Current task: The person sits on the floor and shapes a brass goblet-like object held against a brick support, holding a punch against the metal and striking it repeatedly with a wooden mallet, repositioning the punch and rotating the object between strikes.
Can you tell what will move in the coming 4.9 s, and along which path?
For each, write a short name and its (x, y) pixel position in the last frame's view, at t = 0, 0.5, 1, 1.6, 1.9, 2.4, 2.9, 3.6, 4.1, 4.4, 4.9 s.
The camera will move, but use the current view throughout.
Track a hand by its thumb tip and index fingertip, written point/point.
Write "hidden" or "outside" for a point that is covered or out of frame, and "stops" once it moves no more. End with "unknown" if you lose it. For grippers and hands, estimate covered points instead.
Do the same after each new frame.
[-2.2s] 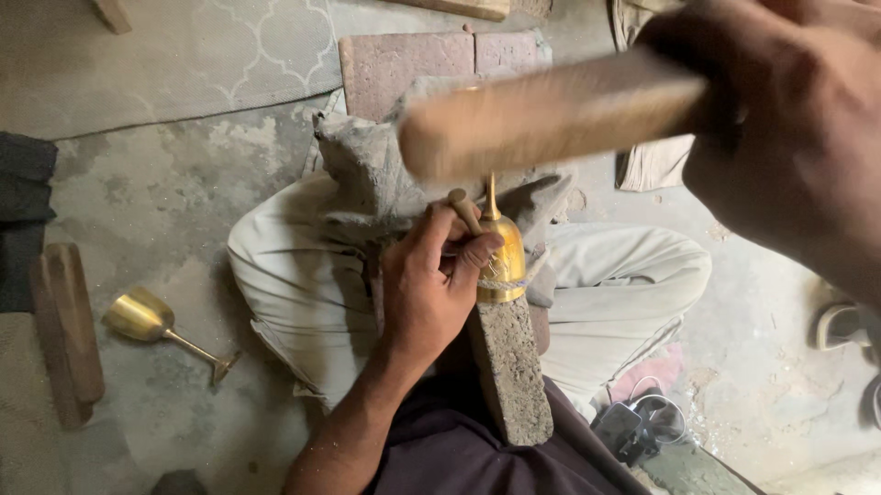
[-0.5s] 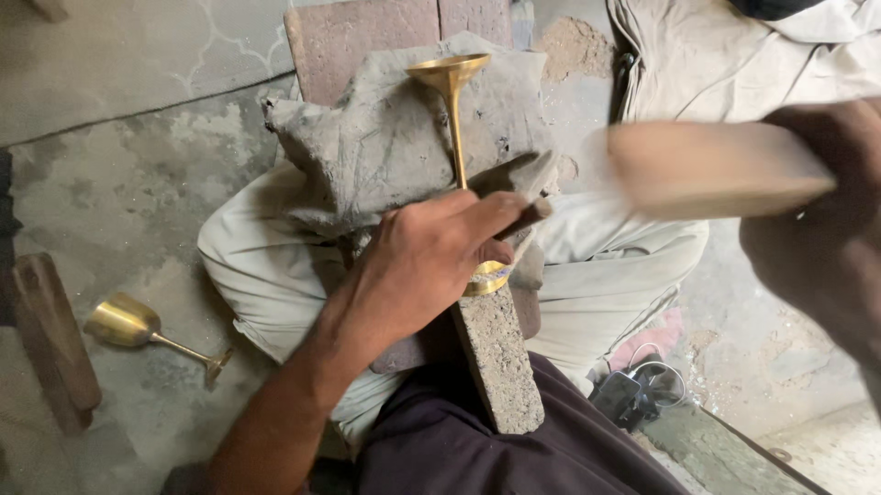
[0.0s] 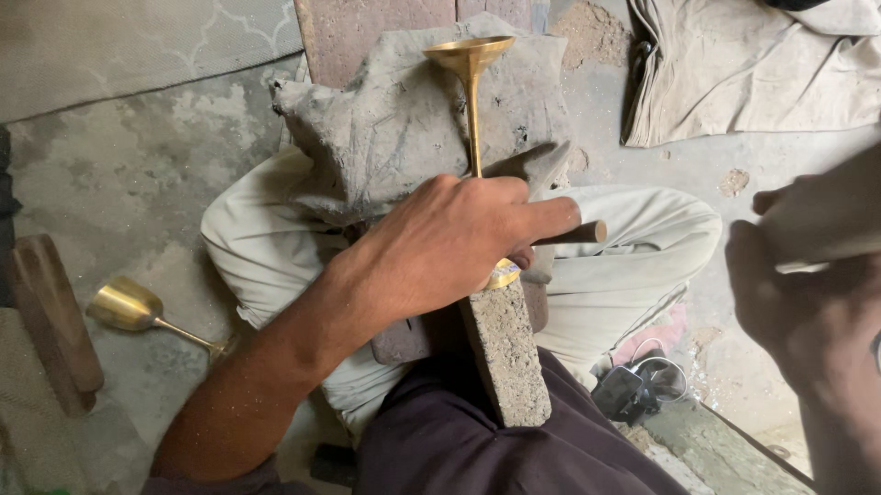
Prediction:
wooden mallet stick: (833, 220) (657, 272) (562, 348) (562, 348) (547, 328) (738, 187) (654, 60) (620, 105) (622, 92) (621, 175) (617, 171)
metal punch: (557, 235) (414, 231) (420, 250) (384, 246) (436, 217) (488, 204) (484, 199) (482, 202) (484, 205) (476, 213) (486, 210)
engraved brass goblet: (476, 170) (476, 170) (483, 203) (489, 170) stops
left hand: (525, 239)/(556, 222) (460, 240)/(445, 213) (441, 267)/(428, 249) (421, 258)/(400, 233) (468, 228)/(444, 186) (508, 218)/(501, 181) (506, 222)/(500, 187) (502, 226)/(492, 193) (502, 229)/(500, 193) (502, 230)/(499, 199) (498, 238)/(502, 204)
right hand: (742, 226)/(793, 194) (636, 314)/(661, 294) (482, 244)/(518, 199) (567, 249)/(579, 253) (535, 342)/(565, 308) (662, 259)/(725, 188) (663, 129)/(674, 57) (673, 141)/(654, 111) (661, 162)/(651, 132) (666, 182)/(648, 159) (691, 198)/(680, 177)

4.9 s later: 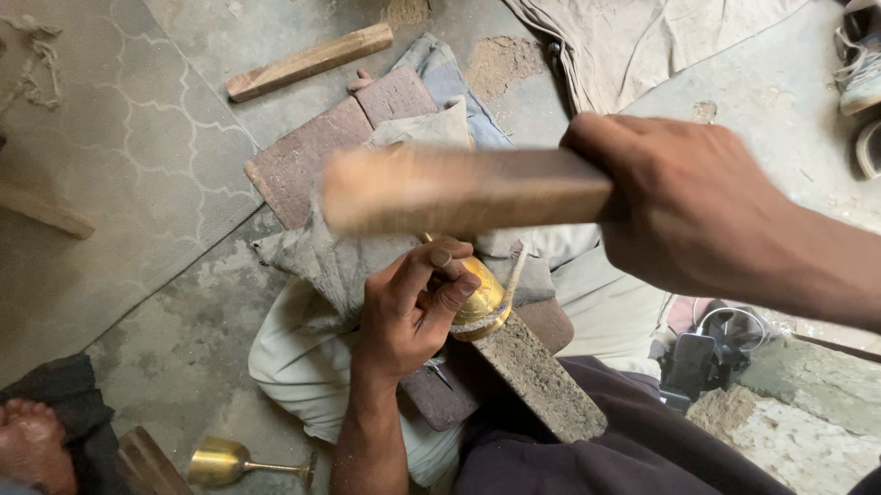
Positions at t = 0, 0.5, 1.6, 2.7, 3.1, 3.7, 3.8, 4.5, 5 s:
wooden mallet stick: (544, 187) (575, 87) (618, 126) (618, 184) (624, 113) (651, 167) (661, 171) (641, 205) (638, 223)
metal punch: (450, 268) (449, 275) (455, 275) (458, 283) (458, 286) (466, 300) (466, 299) hidden hidden
left hand: (471, 286)/(462, 257) (473, 289)/(462, 261) (476, 291)/(465, 263) (477, 299)/(468, 274) (478, 304)/(471, 279) (488, 307)/(470, 289) (492, 308)/(477, 287) (487, 308)/(478, 277) (485, 310)/(476, 266)
right hand: (613, 183)/(595, 170) (603, 187)/(577, 114) (662, 152)/(609, 108) (660, 162)/(603, 126) (665, 170)/(616, 101) (692, 154)/(654, 106) (686, 169)/(653, 111) (690, 186)/(655, 143) (693, 197)/(661, 169)

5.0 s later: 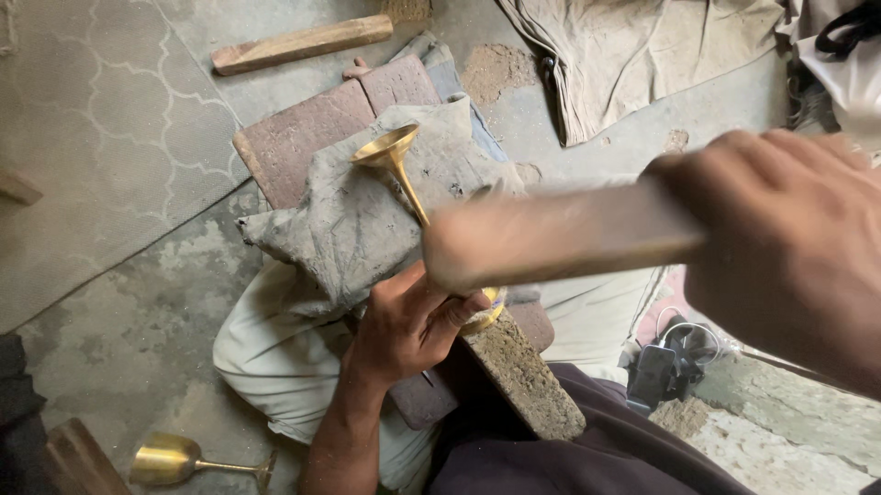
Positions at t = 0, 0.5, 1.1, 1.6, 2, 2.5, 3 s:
wooden mallet stick: (633, 227) (646, 248) (661, 208) (627, 241) (647, 203) (602, 124) (707, 105)
metal punch: hidden hidden (304, 343) (367, 315) (446, 236) (469, 230) (507, 234)
left hand: (478, 304)/(472, 260) (474, 304)/(480, 272) (328, 337)/(306, 325) (395, 315)/(367, 299) (477, 249)/(446, 227) (488, 251)/(464, 220) (497, 259)/(497, 226)
right hand: (688, 204)/(662, 176) (678, 237)/(658, 195) (628, 246)/(647, 220) (607, 256)/(623, 236) (620, 237)/(634, 208) (632, 133)/(618, 90) (661, 175)/(669, 146)

